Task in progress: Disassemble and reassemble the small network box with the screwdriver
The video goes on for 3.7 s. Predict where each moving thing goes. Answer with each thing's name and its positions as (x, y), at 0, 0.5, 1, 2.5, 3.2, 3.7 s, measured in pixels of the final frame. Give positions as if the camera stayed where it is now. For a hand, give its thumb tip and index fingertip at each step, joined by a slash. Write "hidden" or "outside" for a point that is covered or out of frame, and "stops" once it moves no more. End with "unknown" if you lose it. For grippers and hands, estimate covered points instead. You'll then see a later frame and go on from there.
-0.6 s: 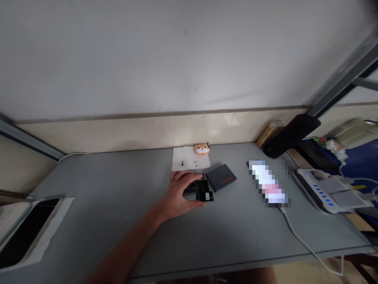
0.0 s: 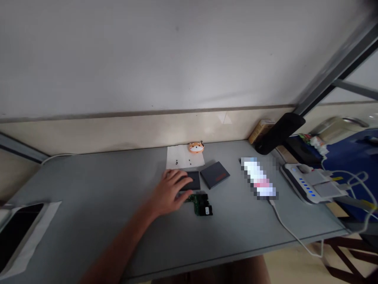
black screwdriver with yellow cap: hidden (245, 207) (217, 189) (197, 180) (196, 182) (216, 159)
green circuit board: (201, 203) (201, 203) (201, 203) (183, 176) stops
black network box base shell: (190, 181) (179, 183) stops
dark network box cover with red logo: (214, 174) (214, 174) (205, 174) (199, 163) stops
left hand: (191, 192)/(193, 185) (169, 179)/(166, 188) (169, 176)/(164, 187) (163, 179)/(167, 176) (163, 179)/(166, 179) (181, 181)/(181, 167)

